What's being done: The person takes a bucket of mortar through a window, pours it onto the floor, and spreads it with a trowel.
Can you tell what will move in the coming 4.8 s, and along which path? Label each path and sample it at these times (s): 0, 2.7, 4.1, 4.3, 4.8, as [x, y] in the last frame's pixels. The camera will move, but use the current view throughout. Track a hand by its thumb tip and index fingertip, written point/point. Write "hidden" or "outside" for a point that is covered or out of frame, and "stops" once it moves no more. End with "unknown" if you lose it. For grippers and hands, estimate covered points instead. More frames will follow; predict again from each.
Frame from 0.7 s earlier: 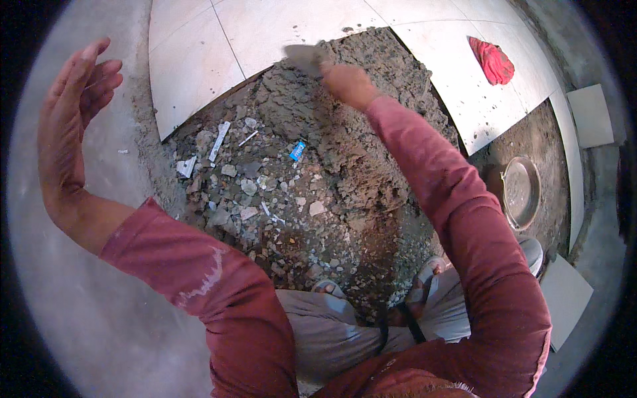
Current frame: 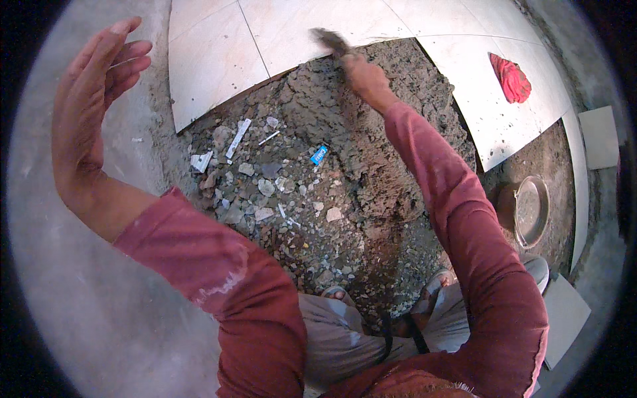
pointed trowel with wooden handle: [336, 46] [389, 144] [367, 141] [261, 203] [296, 205]
left hand: [117, 28]/[136, 25] outside [42, 141]/[71, 106] [32, 140]/[60, 106] unknown
right hand: [351, 68]/[352, 60] [409, 161]/[403, 143] [373, 164]/[374, 164] [270, 222]/[271, 226] [291, 228]/[295, 230]

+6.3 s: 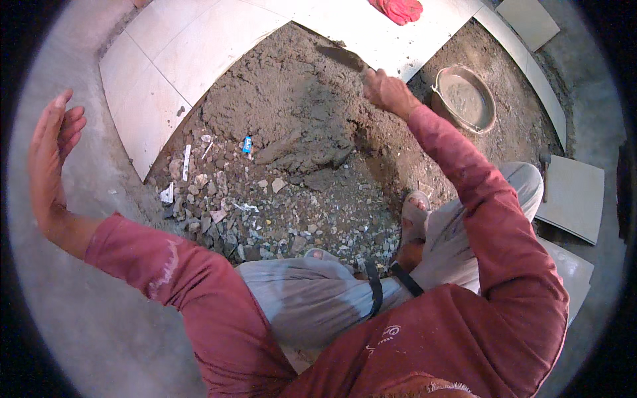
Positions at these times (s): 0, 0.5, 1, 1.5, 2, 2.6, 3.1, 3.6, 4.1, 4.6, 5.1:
pointed trowel with wooden handle: [350, 62] [395, 85] [379, 69] [433, 43] [332, 56] [367, 97] [353, 64] [385, 52] [468, 205] [590, 278] [532, 365]
left hand: [59, 101]/[71, 93] [82, 85]/[90, 85] [93, 80]/[101, 83] [70, 119]/[78, 120] [91, 85]/[98, 92] [131, 63]/[136, 71] [153, 67]/[163, 53] [275, 80]/[268, 83] outside outside/[308, 362] [502, 391]/[470, 352]
right hand: [369, 89]/[371, 77] [424, 116]/[425, 106] [391, 104]/[397, 89] [410, 60]/[417, 56] [353, 77]/[355, 67] [383, 135]/[387, 113] [392, 121]/[388, 97] [416, 122]/[417, 94] [471, 269]/[463, 267] [583, 307]/[578, 292] [522, 385]/[512, 386]

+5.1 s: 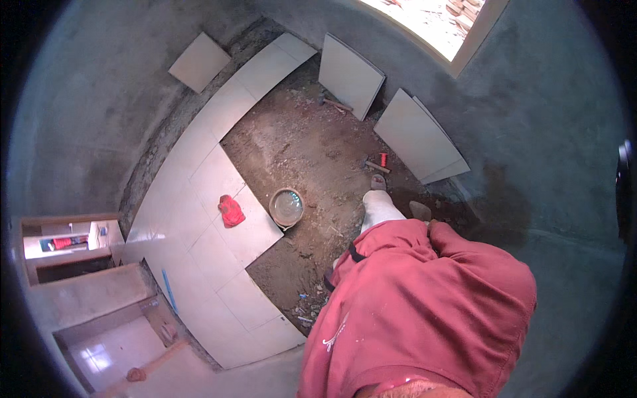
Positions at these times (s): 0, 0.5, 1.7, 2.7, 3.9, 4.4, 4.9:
pointed trowel with wooden handle: [422, 213] [422, 138] [437, 29] [455, 21] outside [353, 13] [309, 121]
mortar bucket: hidden hidden outside outside [327, 253] [408, 250] [424, 259]
mortar bucket: hidden hidden outside hidden [412, 0] [355, 72] [320, 163]
left hand: [326, 305]/[326, 301] [301, 230]/[303, 227] outside outside [311, 274]/[324, 272] [425, 280]/[430, 268] [444, 278]/[444, 267]
right hand: [422, 231]/[429, 227] [421, 157]/[425, 161] [414, 45]/[420, 50] [438, 38]/[443, 41] outside [355, 26]/[357, 29] [307, 135]/[310, 138]

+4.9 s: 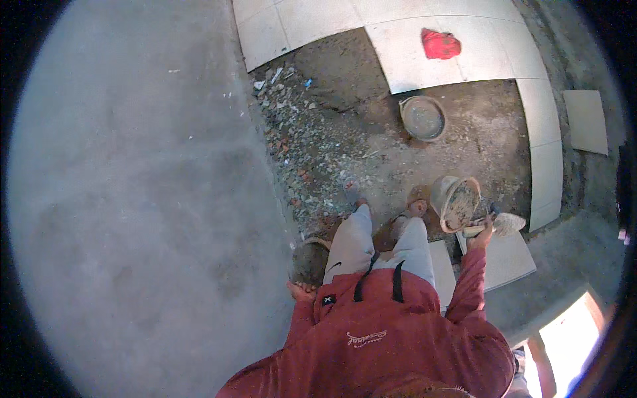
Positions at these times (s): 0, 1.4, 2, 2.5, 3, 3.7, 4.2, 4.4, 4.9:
pointed trowel with wooden handle: [500, 225] [350, 121] [291, 75] [341, 93] [337, 116] [486, 217] [429, 232] [418, 216] [383, 169]
mortar bucket: [312, 261] [319, 131] [289, 114] [286, 110] [299, 131] [481, 185] [455, 186] stops
mortar bucket: [456, 203] [414, 170] [414, 170] [414, 170] [414, 170] [414, 170] [416, 171] [407, 176] [323, 142]
left hand: [286, 279]/[298, 283] [297, 113]/[288, 119] [265, 123]/[268, 125] [285, 126]/[280, 125] [293, 158]/[292, 156] [412, 157]/[406, 152] [422, 187]/[413, 189] [417, 190]/[407, 197] [306, 132]/[293, 134]
right hand: [490, 214]/[485, 212] [346, 134]/[341, 135] [287, 83]/[290, 86] [338, 107]/[339, 110] [319, 138]/[333, 137] [475, 212]/[477, 211] [424, 228]/[421, 228] [403, 230]/[399, 230] [345, 150]/[338, 149]

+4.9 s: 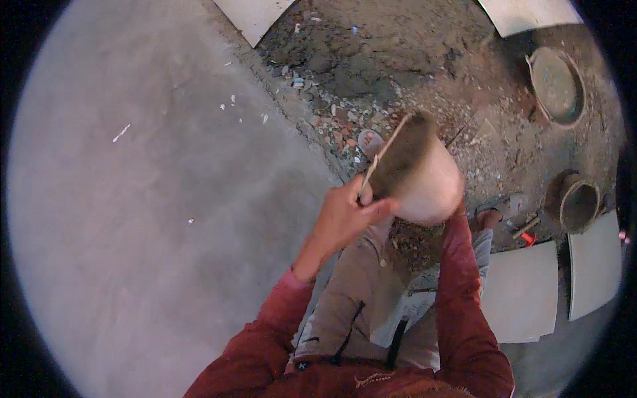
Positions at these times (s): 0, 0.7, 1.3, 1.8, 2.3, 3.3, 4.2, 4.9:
pointed trowel with wooden handle: [502, 186] [378, 69] [517, 158] [574, 261] [553, 230] outside hidden [436, 208]
mortar bucket: [416, 171] [338, 127] [439, 137] [559, 208] [575, 201] hidden hidden hidden
left hand: [389, 199]/[361, 206] [294, 129]/[300, 133] [440, 203]/[439, 203] [508, 251]/[519, 238] [390, 285]/[389, 273] [385, 260]/[381, 251] [373, 333]/[368, 317] [337, 347]/[344, 341]
right hand: [453, 175]/[438, 169] [374, 109]/[382, 108] [510, 178]/[496, 175] [555, 259]/[559, 256] [552, 224]/[559, 221] unknown

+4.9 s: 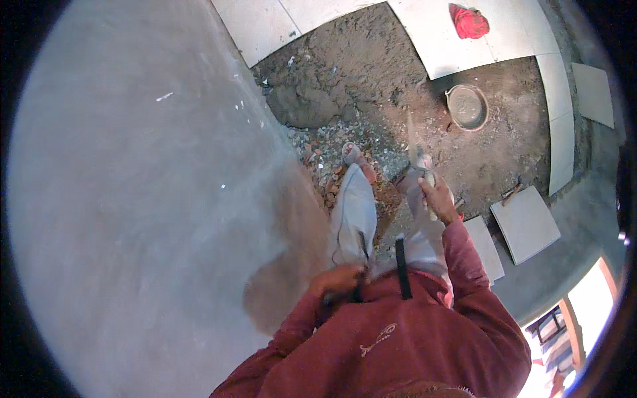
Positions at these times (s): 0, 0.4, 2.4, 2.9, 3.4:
pointed trowel with wooden handle: [414, 151] [370, 147] [371, 72] [341, 47] [322, 49]
left hand: [359, 278]/[361, 274] [365, 221]/[366, 219] unknown
right hand: [423, 179]/[424, 176] [382, 162]/[387, 154] [395, 70]/[391, 66] [349, 56]/[353, 57] [336, 54]/[337, 51]

